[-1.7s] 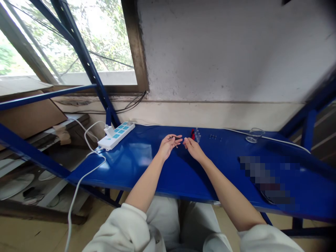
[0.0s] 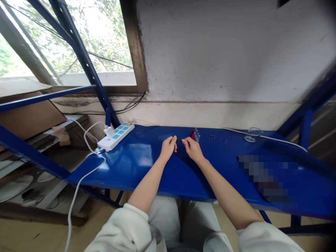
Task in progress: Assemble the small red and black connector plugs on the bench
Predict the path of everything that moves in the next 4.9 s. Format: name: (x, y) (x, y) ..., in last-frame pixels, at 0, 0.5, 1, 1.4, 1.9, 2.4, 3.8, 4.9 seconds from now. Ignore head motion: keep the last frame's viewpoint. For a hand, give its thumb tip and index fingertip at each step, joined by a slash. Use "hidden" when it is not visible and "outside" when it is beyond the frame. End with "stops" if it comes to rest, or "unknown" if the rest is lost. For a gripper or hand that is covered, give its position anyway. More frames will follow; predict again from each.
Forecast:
black plug sleeve: hidden hidden hidden hidden (179, 137) (190, 142) (183, 137) (180, 139)
metal plug insert: (182, 140) (185, 140) (185, 138) (184, 138) (184, 139) (199, 144) (194, 143) (187, 142)
left hand: (176, 137)/(176, 145) (179, 137)/(179, 141) (177, 137)/(179, 139) (175, 135)/(177, 138) (181, 139)/(180, 137) (194, 143)/(193, 143) (186, 136)/(185, 135) (180, 139)/(180, 136)
right hand: (184, 141)/(183, 144) (187, 140)/(185, 142) (188, 140)/(186, 140) (186, 142)/(184, 138) (188, 143)/(186, 141) (199, 144)/(199, 144) (194, 144)/(195, 145) (189, 146)/(190, 147)

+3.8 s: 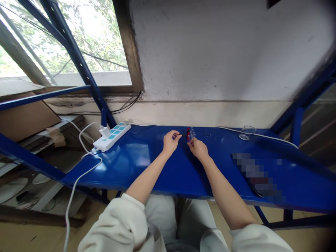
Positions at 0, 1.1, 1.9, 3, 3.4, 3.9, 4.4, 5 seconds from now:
black plug sleeve: (178, 136) (175, 138) (179, 140) (155, 135) stops
left hand: (181, 136)/(180, 135) (175, 138)/(175, 136) (178, 139)/(178, 138) (157, 136)/(156, 137) (155, 140)/(155, 140) (156, 140)/(155, 141) (173, 139)/(173, 135) (186, 141)/(190, 136)
right hand: (189, 143)/(190, 144) (185, 146)/(186, 146) (183, 143)/(183, 143) (182, 143)/(181, 140) (186, 141)/(185, 139) (194, 143)/(195, 143) (193, 144)/(194, 143) (191, 146)/(192, 142)

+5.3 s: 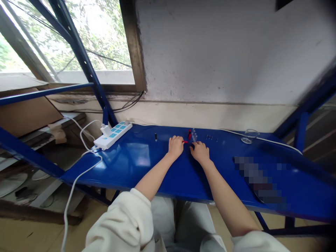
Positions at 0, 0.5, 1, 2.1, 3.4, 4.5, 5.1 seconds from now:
red plug sleeve: (186, 142) (179, 141) (178, 140) (183, 140) (161, 136) stops
left hand: (184, 142)/(184, 142) (176, 142)/(176, 142) (175, 141)/(175, 141) (179, 142)/(179, 139) (161, 134)/(161, 134) stops
right hand: (191, 147)/(192, 143) (191, 146)/(192, 142) (189, 147)/(188, 144) (188, 138)/(188, 139) (187, 143)/(184, 139) (191, 142)/(189, 141) (192, 144)/(191, 145)

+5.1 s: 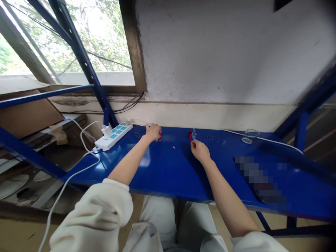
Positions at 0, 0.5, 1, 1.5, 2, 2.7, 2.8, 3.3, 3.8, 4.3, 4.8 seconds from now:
red plug sleeve: (190, 137) (190, 137) (190, 136) (180, 137) (178, 138) (179, 139) (179, 139) (184, 141) (184, 142) (184, 138) (166, 134)
metal plug insert: (194, 137) (194, 137) (194, 137) (194, 137) (190, 141) (187, 139) (187, 139) (188, 141) hidden hidden hidden
left hand: (159, 136)/(160, 134) (181, 138)/(186, 131) (187, 139)/(190, 137) (177, 138)/(178, 137) (176, 140)/(174, 139) (177, 140)/(175, 139) (177, 140)/(176, 138) (181, 140)/(180, 141) (181, 141)/(181, 139) (181, 136)/(181, 135) (165, 132)/(167, 133)
right hand: (193, 144)/(191, 145) (194, 145)/(195, 142) (191, 145)/(192, 140) (191, 144)/(191, 140) (189, 144)/(187, 143) (192, 138)/(191, 139) (193, 138)/(192, 139) (189, 139)/(188, 138) stops

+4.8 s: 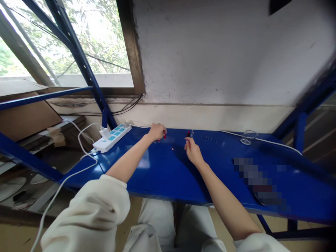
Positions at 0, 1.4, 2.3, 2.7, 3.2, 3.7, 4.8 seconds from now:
black plug sleeve: hidden hidden (189, 136) (183, 136) (178, 141) (177, 141) (181, 142)
metal plug insert: (192, 135) (192, 135) (192, 135) (192, 135) (192, 135) (190, 135) (185, 142)
left hand: (164, 134)/(166, 135) (163, 136)/(166, 132) (187, 138)/(190, 134) (182, 136)/(183, 135) (178, 142)/(177, 141) stops
right hand: (187, 142)/(184, 139) (188, 143)/(187, 140) (192, 147)/(193, 143) (190, 146)/(192, 141) (187, 142)/(189, 138) (193, 136)/(192, 134) (185, 138)/(185, 140)

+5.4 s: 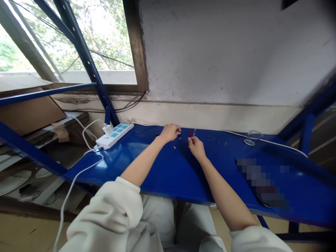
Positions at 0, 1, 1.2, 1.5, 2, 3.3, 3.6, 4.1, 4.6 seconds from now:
black plug sleeve: (180, 134) (169, 135) stops
red plug sleeve: (191, 133) (191, 133) (191, 133) (191, 133) hidden (183, 139) (181, 137) (182, 137) (185, 140)
metal plug insert: (194, 132) (194, 132) (194, 132) (194, 132) (194, 132) (194, 132) (194, 132) (190, 136) (189, 138)
left hand: (180, 134)/(181, 134) (166, 133)/(169, 133) (166, 133)/(170, 133) (172, 133)/(175, 129) (189, 137)/(192, 127) (182, 140)/(180, 140) (179, 138)/(178, 138) (179, 138)/(179, 139) (183, 140)/(182, 140)
right hand: (188, 138)/(188, 141) (189, 139)/(188, 141) (189, 139)/(188, 141) (191, 142)/(191, 143) (195, 143)/(195, 142) (190, 137)/(191, 134) (192, 133)/(192, 131) (196, 132)/(194, 134) (189, 135)/(189, 137)

